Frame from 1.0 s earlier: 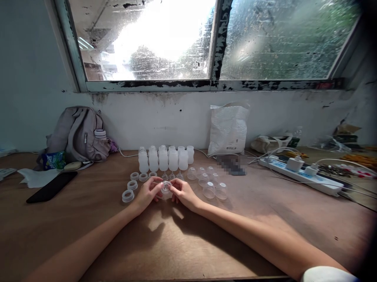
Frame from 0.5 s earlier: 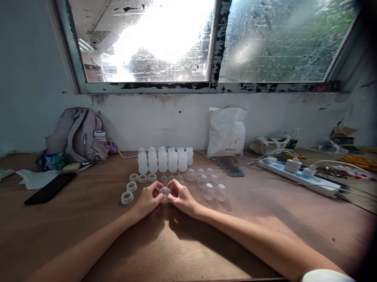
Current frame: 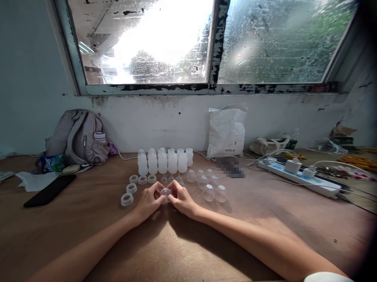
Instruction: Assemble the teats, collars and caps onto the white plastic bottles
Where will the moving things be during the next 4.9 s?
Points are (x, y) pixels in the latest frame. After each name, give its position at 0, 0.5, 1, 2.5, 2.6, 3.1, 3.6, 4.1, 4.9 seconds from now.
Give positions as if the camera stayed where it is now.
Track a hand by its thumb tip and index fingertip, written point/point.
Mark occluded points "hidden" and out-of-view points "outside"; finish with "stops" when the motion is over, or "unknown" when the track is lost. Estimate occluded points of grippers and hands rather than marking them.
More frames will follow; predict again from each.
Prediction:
translucent screw collar: (166, 196) (165, 196) (165, 196) (165, 202) (165, 202) (167, 197) (168, 197) (165, 189) (160, 178)
clear silicone teat: (166, 193) (165, 193) (165, 192) (166, 196) (166, 196) (168, 194) (168, 193) (164, 184) (160, 173)
white plastic bottle: (183, 163) (183, 163) (183, 163) (183, 163) (183, 163) (183, 163) (183, 163) (181, 164) (160, 196)
left hand: (163, 195)/(165, 192) (165, 193)/(164, 195) (162, 195)/(163, 193) (160, 197)/(160, 200) (161, 197)/(161, 200) (168, 202)/(172, 195) (168, 204)/(172, 199) (163, 196)/(168, 189) (157, 190)/(160, 178)
right hand: (170, 194)/(168, 192) (167, 193)/(168, 194) (168, 196)/(167, 192) (166, 190)/(167, 196) (166, 190)/(167, 196) (168, 184)/(170, 189) (175, 176)/(172, 176) (181, 160)/(182, 157) (160, 198)/(162, 179)

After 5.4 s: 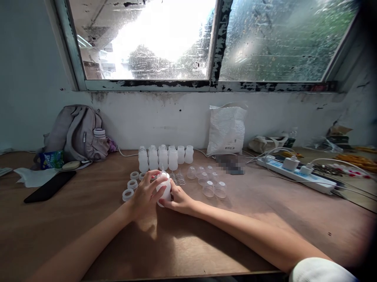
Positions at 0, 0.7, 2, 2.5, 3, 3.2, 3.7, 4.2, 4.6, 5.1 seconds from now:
translucent screw collar: (163, 177) (166, 179) (167, 179) (165, 178) (165, 178) (166, 179) (167, 173) (161, 169) stops
clear silicone teat: (163, 172) (166, 174) (167, 174) (165, 173) (165, 172) (166, 173) (169, 167) (162, 164) (160, 162) (158, 163)
white plastic bottle: (164, 193) (166, 195) (166, 195) (165, 194) (166, 194) (167, 195) (161, 189) stops
left hand: (162, 188)/(167, 180) (164, 187)/(165, 174) (163, 182)/(166, 172) (166, 189)/(164, 173) (173, 197)/(171, 179) (174, 200)/(173, 186) (170, 192)/(169, 184) (167, 187)/(165, 183) (166, 185)/(166, 183) (166, 184)/(167, 185)
right hand: (161, 202)/(162, 183) (164, 204)/(159, 182) (164, 205)/(160, 187) (166, 204)/(163, 176) (172, 179)/(163, 168) (170, 184)/(164, 172) (173, 178)/(165, 172) (176, 177)/(169, 170) (177, 177)/(172, 172) (178, 175)/(169, 172)

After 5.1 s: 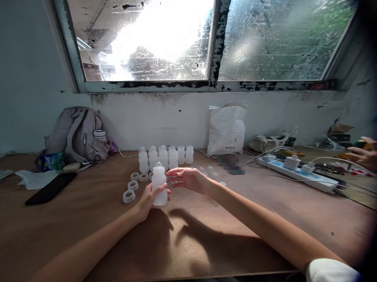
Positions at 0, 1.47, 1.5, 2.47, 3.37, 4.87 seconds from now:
translucent screw collar: (159, 170) (178, 187) (178, 187) (156, 167) (154, 165) (184, 152)
clear silicone teat: (158, 164) (182, 181) (182, 181) (157, 161) (154, 159) (184, 147)
white plastic bottle: (160, 189) (170, 206) (170, 206) (156, 185) (155, 181) (183, 161)
left hand: (166, 185)/(167, 185) (178, 213)/(178, 207) (178, 212)/(177, 206) unknown
right hand: (179, 175)/(169, 172) (166, 189)/(168, 188) (166, 188)/(168, 187) (148, 168)/(149, 167) (155, 165)/(156, 163) (184, 155)/(184, 148)

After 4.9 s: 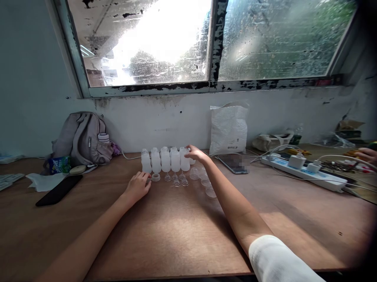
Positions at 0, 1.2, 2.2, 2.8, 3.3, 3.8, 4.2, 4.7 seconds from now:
translucent screw collar: hidden (162, 189) (165, 191) (166, 195) (170, 190) (169, 191) stops
clear silicone teat: (176, 183) (172, 185) (174, 191) (168, 192) (169, 187) (169, 188) stops
left hand: (150, 181)/(151, 179) (165, 193)/(166, 186) (169, 198)/(168, 187) (171, 200)/(170, 191) (167, 189)/(168, 188) (165, 194)/(167, 187) (165, 195)/(166, 189) (168, 192)/(169, 187)
right hand: (186, 156)/(186, 149) (173, 187)/(171, 183) (178, 196)/(169, 186) (170, 189)/(169, 190) (172, 187)/(170, 181) (174, 195)/(169, 186) (172, 196)/(169, 189) (173, 195)/(170, 190)

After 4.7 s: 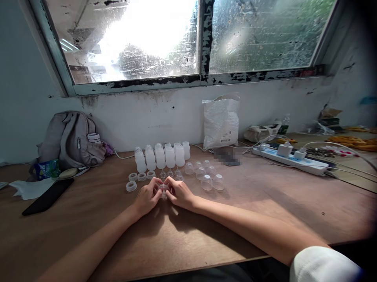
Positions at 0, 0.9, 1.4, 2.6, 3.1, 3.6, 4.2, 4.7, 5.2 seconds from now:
left hand: (162, 189)/(163, 184) (163, 189)/(163, 189) (163, 188)/(163, 190) (158, 192)/(161, 189) (158, 190)/(160, 191) (162, 185)/(161, 181) (164, 188)/(166, 182) (165, 192)/(164, 188) (159, 183)/(159, 181)
right hand: (168, 191)/(165, 187) (167, 192)/(165, 188) (166, 191)/(166, 190) (167, 198)/(161, 190) (167, 197)/(161, 190) (164, 184)/(163, 186) (165, 181)/(174, 191) (185, 141)/(184, 133) (188, 146)/(190, 144)

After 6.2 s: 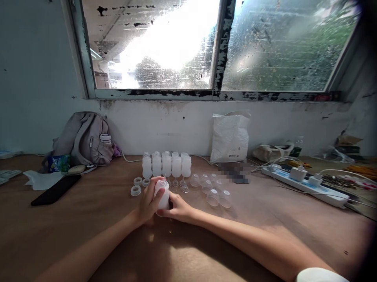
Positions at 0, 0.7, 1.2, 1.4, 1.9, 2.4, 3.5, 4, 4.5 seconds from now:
translucent screw collar: (161, 186) (162, 186) (164, 186) (164, 186) (167, 186) (166, 186) (161, 187) (159, 197) (163, 183)
clear silicone teat: (161, 181) (162, 181) (164, 181) (163, 180) (167, 180) (166, 179) (159, 183) (157, 193) (161, 179)
white plastic bottle: (163, 200) (163, 202) (163, 202) (164, 202) (165, 202) (164, 202) (168, 199) (170, 214) (169, 193)
left hand: (163, 189)/(164, 181) (163, 190)/(166, 181) (160, 188)/(163, 178) (158, 186)/(162, 178) (161, 186)/(164, 177) (163, 186)/(165, 179) (165, 191)/(167, 180) (171, 200)/(171, 198) (173, 183)/(173, 183)
right hand: (160, 213)/(158, 196) (161, 214)/(157, 198) (162, 213)/(158, 198) (162, 213)/(159, 200) (162, 212)/(160, 200) (162, 212)/(159, 200) (163, 208)/(163, 196) (168, 224)/(162, 216) (162, 202)/(163, 186)

